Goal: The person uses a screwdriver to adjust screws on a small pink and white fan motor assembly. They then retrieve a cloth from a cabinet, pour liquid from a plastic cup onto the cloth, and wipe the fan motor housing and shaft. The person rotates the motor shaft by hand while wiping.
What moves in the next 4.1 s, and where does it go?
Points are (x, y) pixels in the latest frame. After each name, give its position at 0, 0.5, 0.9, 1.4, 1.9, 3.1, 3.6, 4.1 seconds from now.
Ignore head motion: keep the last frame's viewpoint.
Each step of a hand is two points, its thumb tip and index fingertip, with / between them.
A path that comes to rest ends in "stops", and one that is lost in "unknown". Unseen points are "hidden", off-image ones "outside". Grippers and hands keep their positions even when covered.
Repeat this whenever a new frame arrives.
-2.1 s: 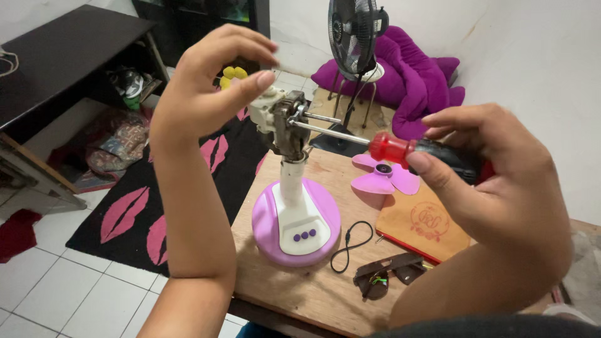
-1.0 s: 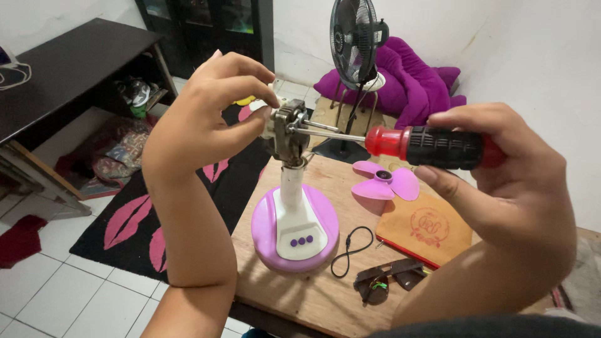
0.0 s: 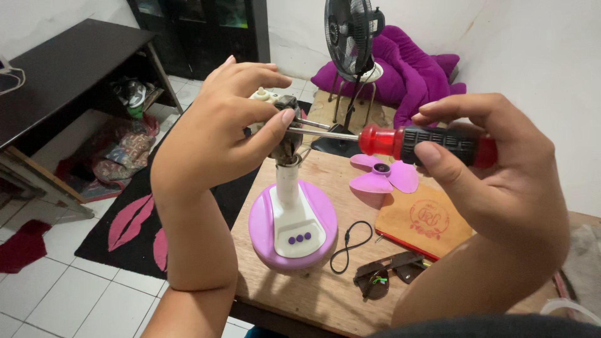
red and black screwdriver: (394, 143) (397, 136) (401, 124) (421, 100) (394, 61) hidden hidden (347, 25)
left hand: (287, 121)/(280, 131) (295, 110)/(288, 106) (265, 69)/(264, 74) (278, 67)/(287, 95) (277, 63)/(290, 88) (281, 72)/(287, 100) (283, 75)/(288, 103) (286, 82)/(291, 105)
right hand: (423, 148)/(432, 114) (417, 162)/(428, 112) (435, 125)/(445, 104) (490, 82)/(504, 75) (448, 11)/outside unknown

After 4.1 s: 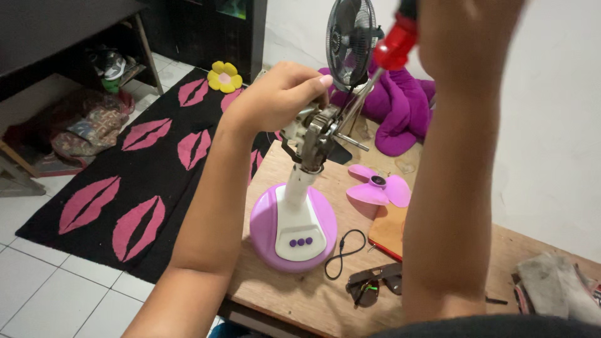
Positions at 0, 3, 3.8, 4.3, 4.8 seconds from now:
red and black screwdriver: (399, 39) hidden (480, 174) (466, 166) (457, 165)
left hand: (328, 82)/(323, 104) (328, 108)/(322, 117) (324, 100)/(324, 112) stops

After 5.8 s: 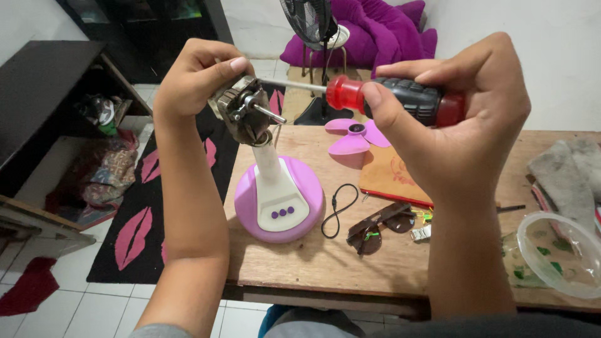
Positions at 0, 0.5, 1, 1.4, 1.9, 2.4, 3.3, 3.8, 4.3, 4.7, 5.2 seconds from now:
red and black screwdriver: (359, 96) (361, 105) (349, 117) (346, 122) (369, 115) (367, 105) (358, 123) (360, 130) (353, 135) (343, 124) (333, 116)
left hand: (242, 63)/(249, 76) (243, 64)/(250, 76) (248, 63)/(252, 79) (248, 63)/(251, 80) (249, 64)/(253, 76) (244, 72)/(259, 73) (252, 72)/(264, 79) (252, 71)/(265, 78) (250, 69)/(263, 77) (251, 68)/(263, 75) (251, 64)/(263, 73)
right hand: (375, 83)/(428, 84) (379, 91)/(431, 90) (369, 96)/(418, 90) (366, 104)/(416, 95) (403, 98)/(447, 96) (394, 90)/(431, 95) (377, 136)/(384, 118) (360, 150)/(374, 124) (349, 154)/(369, 127) (344, 135)/(367, 131) (312, 125)/(333, 115)

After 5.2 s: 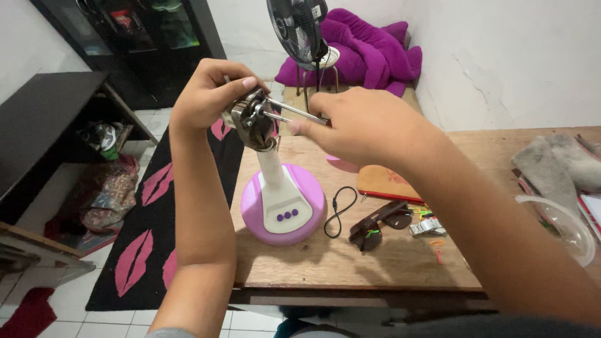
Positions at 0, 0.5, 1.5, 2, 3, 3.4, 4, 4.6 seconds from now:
red and black screwdriver: (327, 122) (307, 120) (301, 110) (305, 104) (321, 136) (319, 132) stops
right hand: (309, 130)/(327, 122) (309, 121)/(312, 122) (305, 117)/(303, 113) (299, 109)/(298, 102) (270, 103)/(275, 111) (271, 103)/(277, 106) (269, 103)/(274, 107) (265, 99)/(274, 112)

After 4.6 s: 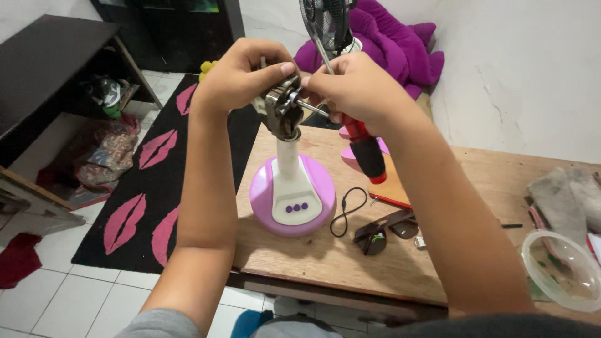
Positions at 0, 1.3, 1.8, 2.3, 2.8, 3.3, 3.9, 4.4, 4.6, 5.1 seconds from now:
red and black screwdriver: (353, 125) (366, 191) (376, 154) (364, 163) (360, 161) (371, 144) (359, 142) (340, 139) (367, 161) (374, 143)
left hand: (291, 71)/(291, 77) (255, 69)/(249, 59) (279, 95)/(259, 51) (280, 119)/(257, 46) (278, 111)/(255, 48) (280, 112)/(257, 52) (281, 112)/(255, 52) stops
right hand: (305, 82)/(311, 98) (346, 185)/(364, 175) (371, 178)/(385, 141) (361, 188)/(368, 148) (361, 182)/(366, 148) (371, 166)/(387, 130) (348, 155)/(378, 145) (325, 143)/(334, 134) (319, 125)/(334, 144) (325, 108)/(334, 129)

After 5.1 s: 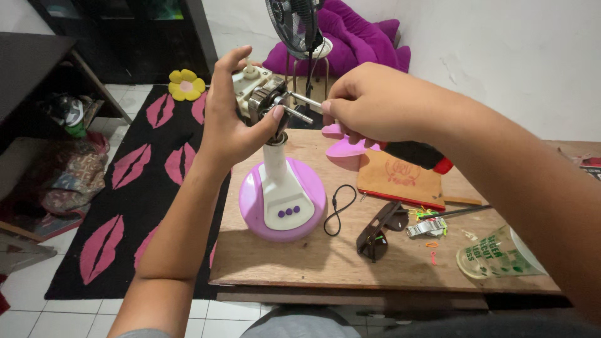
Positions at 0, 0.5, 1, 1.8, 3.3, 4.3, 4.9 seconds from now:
red and black screwdriver: (376, 139) (369, 145) (363, 151) (365, 143) (322, 188) (356, 169) (361, 163)
left hand: (278, 112)/(246, 54) (281, 112)/(247, 55) (282, 112)/(247, 53) (286, 114)/(251, 56) (330, 227)/(338, 203) (265, 117)/(252, 78) (268, 118)/(256, 82)
right hand: (325, 108)/(334, 128) (317, 128)/(327, 124) (311, 113)/(319, 116) (306, 104)/(316, 106) (310, 201)/(316, 156) (356, 189)/(361, 155) (363, 184)/(363, 150)

